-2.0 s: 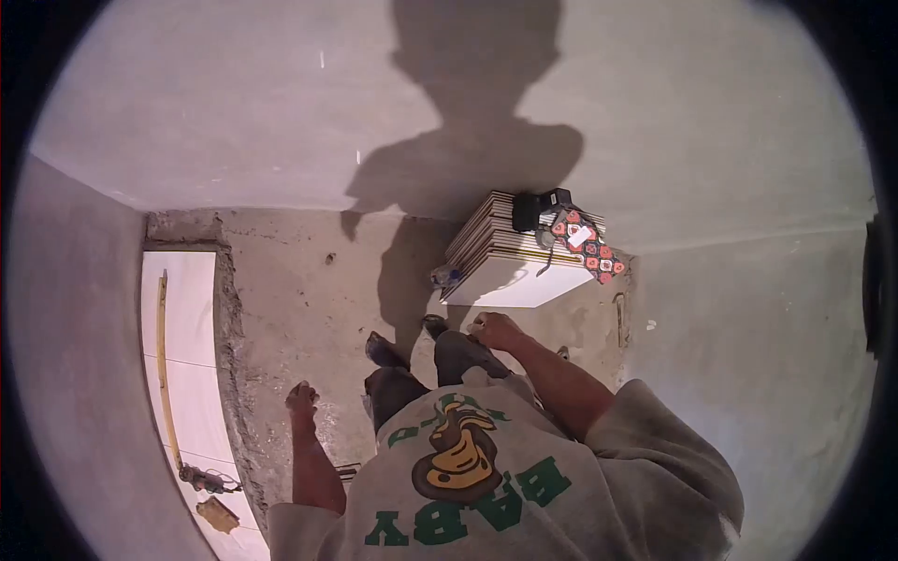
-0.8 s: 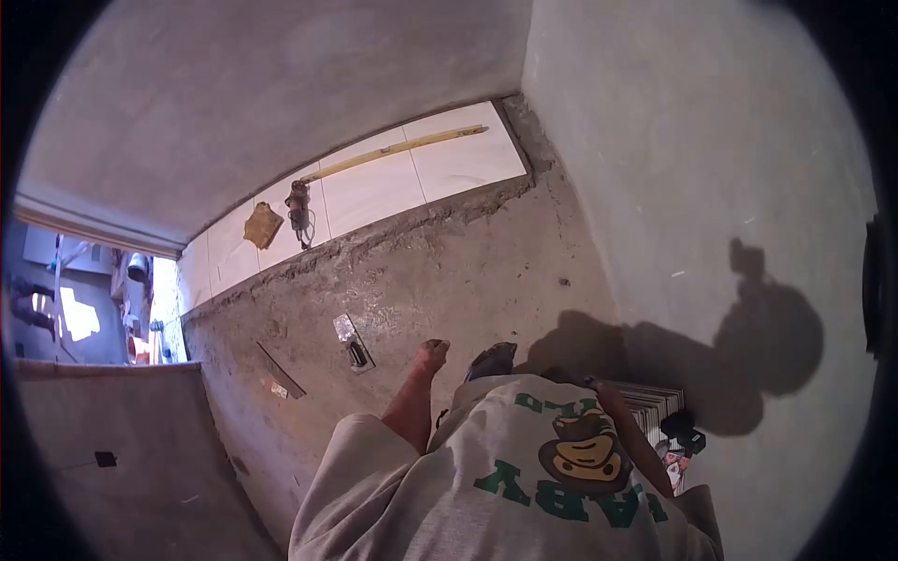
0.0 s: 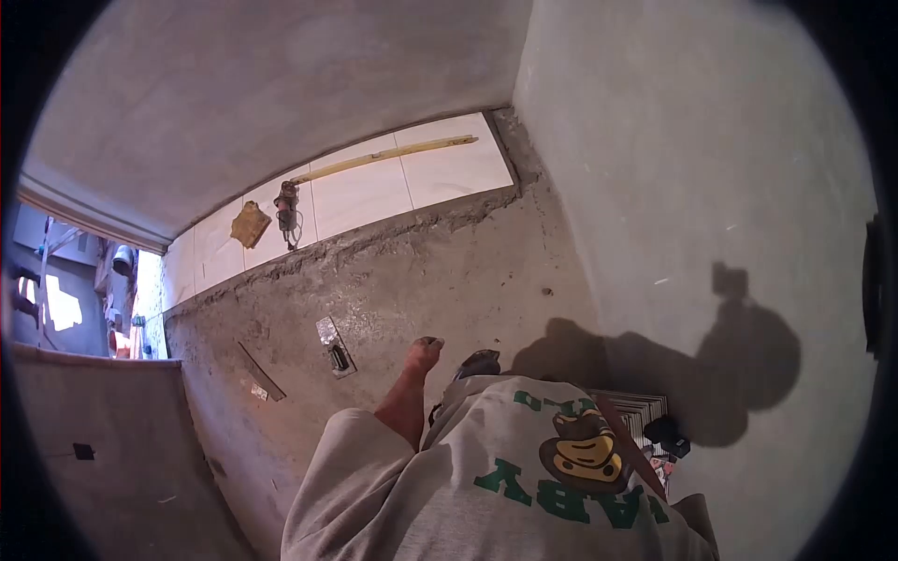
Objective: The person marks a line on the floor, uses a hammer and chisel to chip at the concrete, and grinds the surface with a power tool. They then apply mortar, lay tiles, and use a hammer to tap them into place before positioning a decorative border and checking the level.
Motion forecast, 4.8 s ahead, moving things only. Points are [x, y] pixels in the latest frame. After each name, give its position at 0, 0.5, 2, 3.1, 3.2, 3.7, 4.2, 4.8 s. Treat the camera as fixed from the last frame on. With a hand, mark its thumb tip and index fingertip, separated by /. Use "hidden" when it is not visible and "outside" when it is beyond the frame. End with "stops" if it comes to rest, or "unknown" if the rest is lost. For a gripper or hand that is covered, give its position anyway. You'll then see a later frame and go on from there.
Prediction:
left hand: [440, 341]/[437, 343] [436, 340]/[433, 343] [412, 416]/[410, 418] [464, 418]/[459, 412] [443, 423]/[439, 420] [444, 429]/[439, 427] [481, 434]/[470, 430] [512, 439]/[496, 431]
right hand: [579, 407]/[584, 398] [575, 401]/[578, 385] [555, 372]/[562, 367] [552, 473]/[551, 481] [556, 476]/[554, 479] [551, 477]/[550, 471] [620, 464]/[627, 475] [633, 446]/[640, 452]

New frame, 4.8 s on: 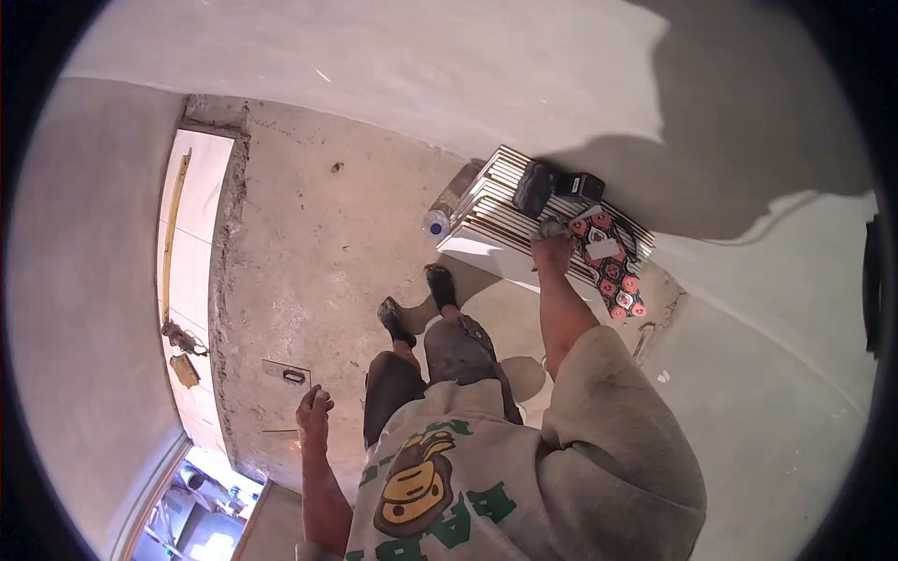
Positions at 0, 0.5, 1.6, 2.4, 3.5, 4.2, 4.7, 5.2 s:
red and black patterned notebook: [609, 264] [609, 264] [609, 264] [606, 266] [618, 276] [626, 291] [571, 309] [420, 351]
tape measure with strap: [551, 229] [523, 263] [374, 406] [473, 446] [496, 445] [494, 433] [459, 438] [352, 444]
left hand: [321, 393]/[319, 388] [351, 364]/[347, 357] [366, 382]/[369, 379] [471, 421]/[458, 419] [502, 421]/[480, 422] [498, 410]/[479, 409] [460, 415]/[448, 415] [332, 433]/[346, 427]
right hand: [535, 234]/[557, 229] [509, 271]/[529, 262] [568, 350]/[586, 345] [624, 304]/[620, 301] [629, 320]/[633, 301] [647, 327]/[648, 306] [625, 329]/[615, 309] [493, 354]/[471, 325]

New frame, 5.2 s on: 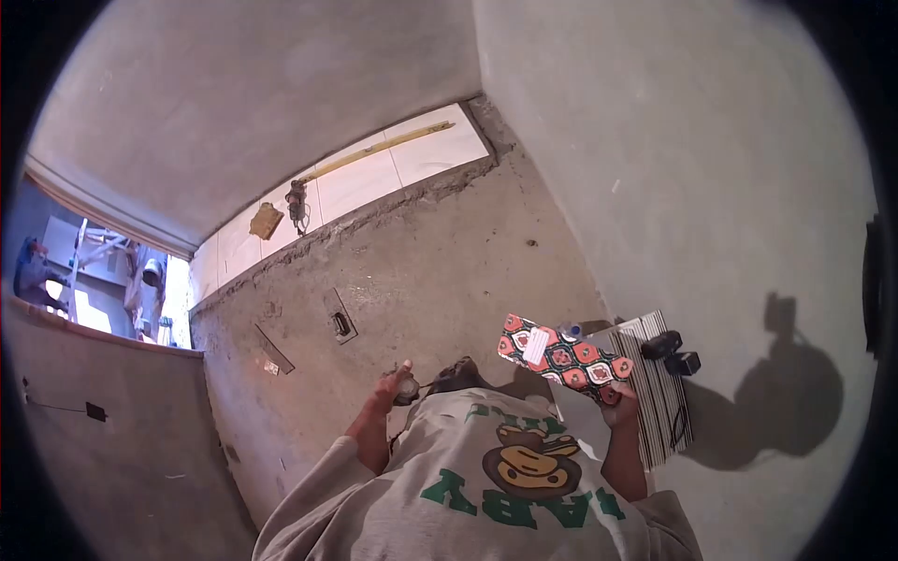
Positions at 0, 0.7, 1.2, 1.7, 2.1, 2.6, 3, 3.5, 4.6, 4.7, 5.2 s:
red and black patterned notebook: [564, 358] [437, 180] [399, 134] [385, 143] [383, 148] [379, 145] [385, 149] [379, 157] stops
tape measure with strap: [407, 387] [348, 351] [354, 201] [370, 194] [374, 189] [377, 183] [381, 177] hidden hidden hidden hidden
left hand: [405, 363]/[409, 375] [335, 330]/[351, 343] [351, 195]/[357, 205] [365, 190]/[370, 201] [369, 186]/[376, 194] [373, 178]/[376, 186] [380, 174]/[378, 177] [376, 189]/[373, 198] [381, 196]/[379, 204] [381, 195]/[379, 204] [373, 189]/[371, 197]
right hand: [616, 383]/[609, 364] [494, 181]/[491, 180] [433, 129]/[430, 132] [408, 139]/[408, 141] [406, 142]/[406, 144] [403, 138]/[402, 140] [410, 142]/[409, 144] [402, 153]/[402, 156] [399, 158]/[406, 162] [400, 157]/[408, 161] [429, 170]/[440, 172]

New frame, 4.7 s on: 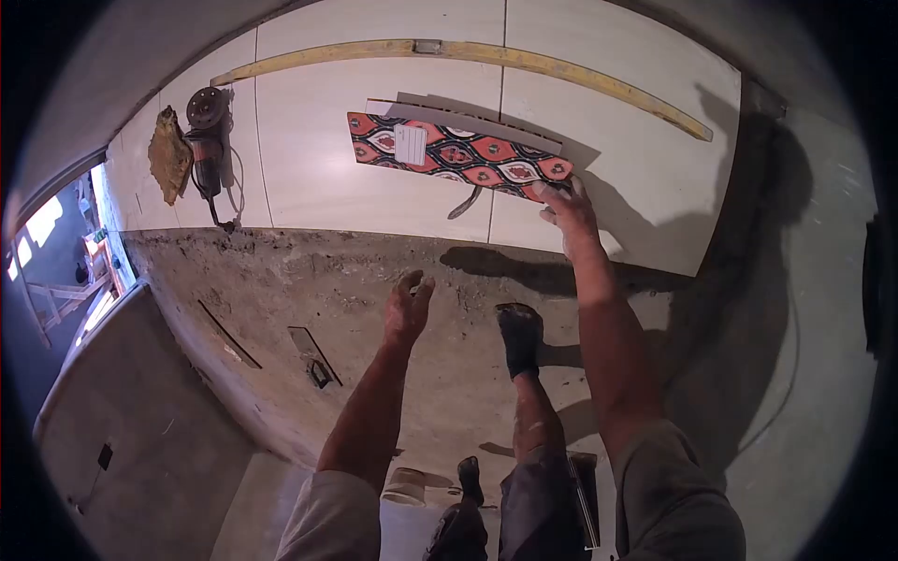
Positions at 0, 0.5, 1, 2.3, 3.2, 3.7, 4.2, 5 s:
small black box: hidden hidden outside outside outside outside outside [625, 122]
left hand: [430, 281]/[417, 273] [411, 344]/[400, 327] [397, 532]/[396, 512] outside outside outside/[429, 558] outside/[362, 558] [387, 558]/[385, 534]
right hand: [541, 186]/[554, 171] [588, 329]/[605, 312] outside/[536, 549] outside outside outside outside [619, 155]/[658, 131]

